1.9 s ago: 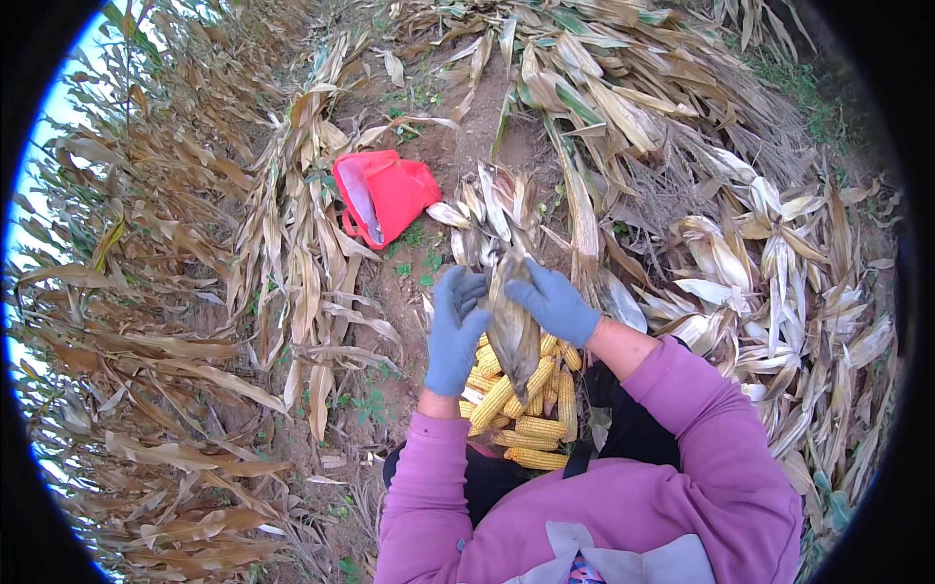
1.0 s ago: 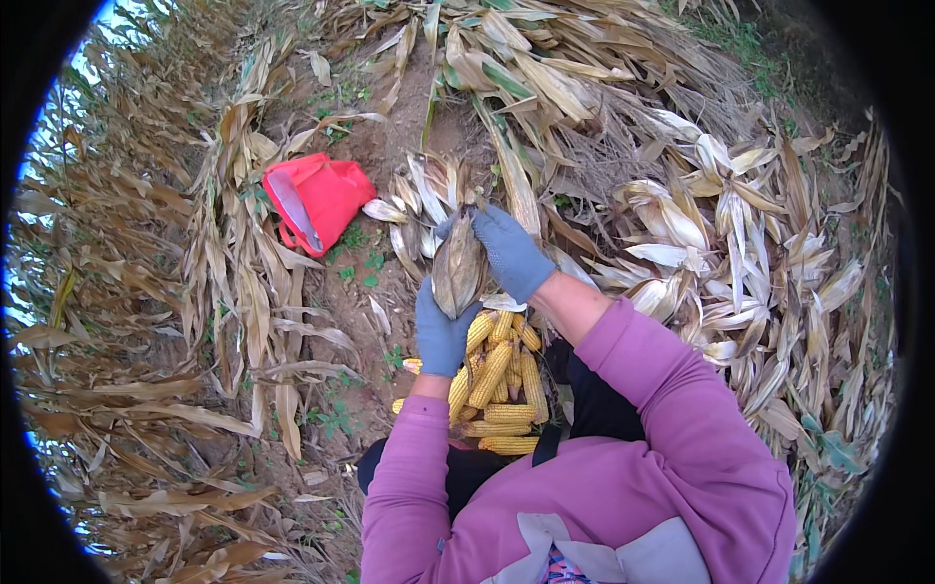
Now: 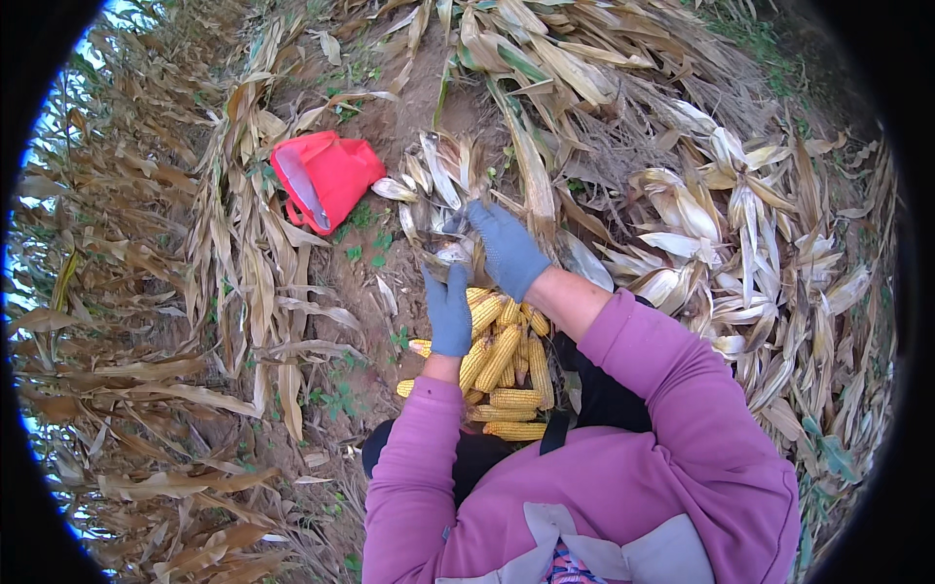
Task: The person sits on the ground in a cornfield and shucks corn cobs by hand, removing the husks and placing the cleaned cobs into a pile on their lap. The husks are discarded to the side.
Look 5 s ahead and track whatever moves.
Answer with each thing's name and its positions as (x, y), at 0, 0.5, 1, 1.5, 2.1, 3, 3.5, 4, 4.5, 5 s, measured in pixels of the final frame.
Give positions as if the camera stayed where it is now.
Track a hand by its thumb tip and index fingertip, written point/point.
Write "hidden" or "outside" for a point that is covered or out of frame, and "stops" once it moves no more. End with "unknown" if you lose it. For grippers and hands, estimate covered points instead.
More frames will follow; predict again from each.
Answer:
yellow corn cob: (454, 251) (446, 252) (453, 256) (452, 255) (441, 246) (399, 247) (338, 282) (370, 230) (454, 244) (469, 241)
dry pale corn husk: hidden hidden hidden hidden hidden hidden (419, 269) (431, 305) (445, 362) (468, 366)
left hand: (454, 264)/(446, 251) (453, 275)/(452, 257) (435, 265)/(456, 255) (442, 267)/(457, 258) (427, 237)/(418, 234) (396, 231)/(386, 226) (314, 265)/(309, 267) (394, 231)/(354, 209) (469, 260)/(444, 208) (492, 264)/(451, 197)
right hand: (471, 203)/(453, 209) (442, 251)/(443, 229) (474, 203)/(466, 203) (481, 198)/(469, 198) (458, 193)/(450, 195) (430, 218)/(415, 229) (452, 247)/(449, 258) (448, 239)/(451, 200) (452, 201)/(454, 215) (467, 184)/(455, 197)

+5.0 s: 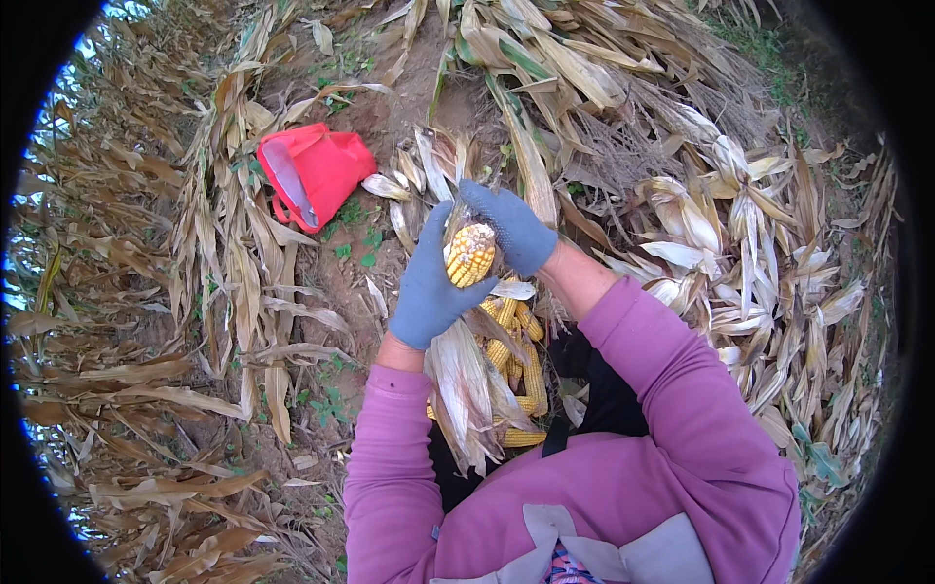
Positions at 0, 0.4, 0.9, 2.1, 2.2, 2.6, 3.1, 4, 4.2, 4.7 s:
yellow corn cob: (469, 254) (423, 236) (321, 259) (355, 283) (360, 288) (398, 303) (406, 282) (533, 319) stops
dry pale corn husk: (467, 387) (467, 240) (457, 223) (460, 361) (460, 369) (480, 356) (580, 303) (743, 195) stops
left hand: (493, 280)/(450, 206) (430, 235)/(425, 215) (261, 272)/(278, 248) (322, 294)/(349, 233) (343, 298)/(360, 235) (426, 314)/(422, 257) (387, 241)/(389, 239) (441, 281)/(442, 278) (439, 310)/(435, 302) (448, 305)/(439, 294)
right hand: (468, 192)/(454, 205) (474, 177)/(453, 194) (505, 174)/(502, 193) (407, 334)/(395, 292) (404, 335)/(399, 302) (433, 295)/(432, 284) (684, 101)/(694, 78) (472, 177)/(492, 144) (453, 158)/(467, 139) (484, 137)/(500, 99)

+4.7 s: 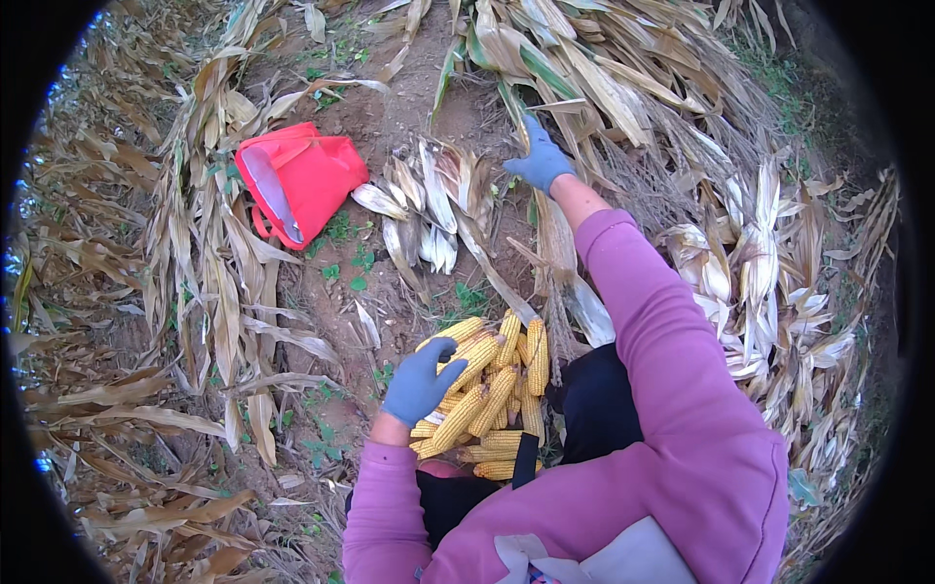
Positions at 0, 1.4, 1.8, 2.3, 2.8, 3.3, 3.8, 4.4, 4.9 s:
corn ear with gray-brown husk: (478, 190) (478, 190) (478, 190) (447, 202) (343, 344) (517, 334) (504, 308) (481, 309) (469, 313)
left hand: (463, 365)/(451, 348) (444, 381)/(431, 364) (432, 379)/(420, 363) (432, 367)/(419, 352) (360, 332)/(357, 320) (513, 395)/(478, 342) (503, 374)/(454, 323) (468, 357)/(426, 313) (452, 340)/(412, 302)
right hand: (505, 160)/(528, 116) (455, 220)/(456, 216) (476, 283)/(496, 273) (445, 246)/(458, 263) (444, 402)/(446, 367) (537, 222)/(513, 221) (539, 223)/(525, 214) (520, 235)/(496, 236) (514, 248)/(489, 251)

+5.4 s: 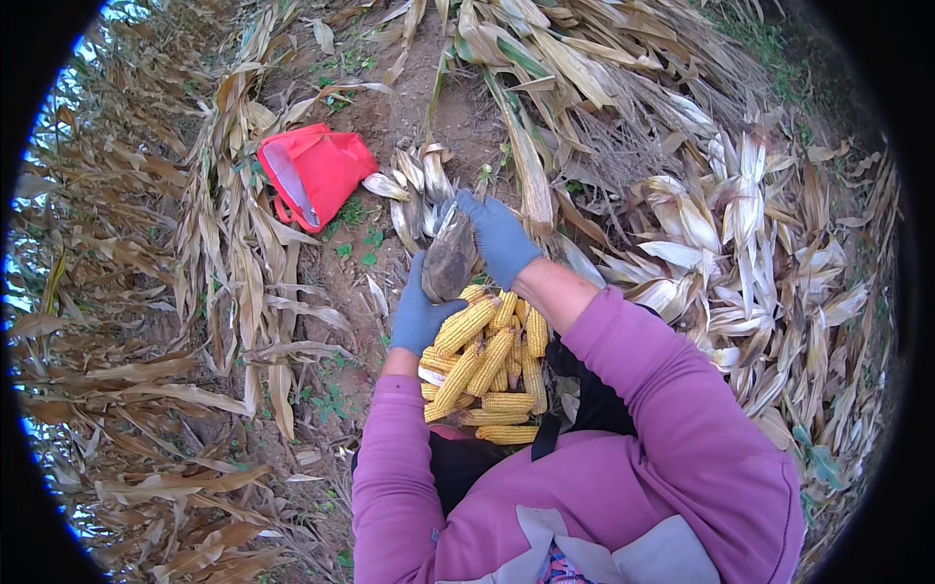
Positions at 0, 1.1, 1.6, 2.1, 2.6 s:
corn ear with gray-brown husk: (450, 254) (397, 271) (317, 301) (398, 269) (432, 266)
left hand: (462, 299)/(425, 253) (401, 262)/(395, 255) (300, 271)/(309, 266) (427, 287)/(401, 251) (452, 296)/(422, 252)
right hand: (458, 196)/(449, 205) (467, 184)/(453, 210) (400, 331)/(442, 353) (420, 229)/(419, 225) (445, 208)/(429, 239)

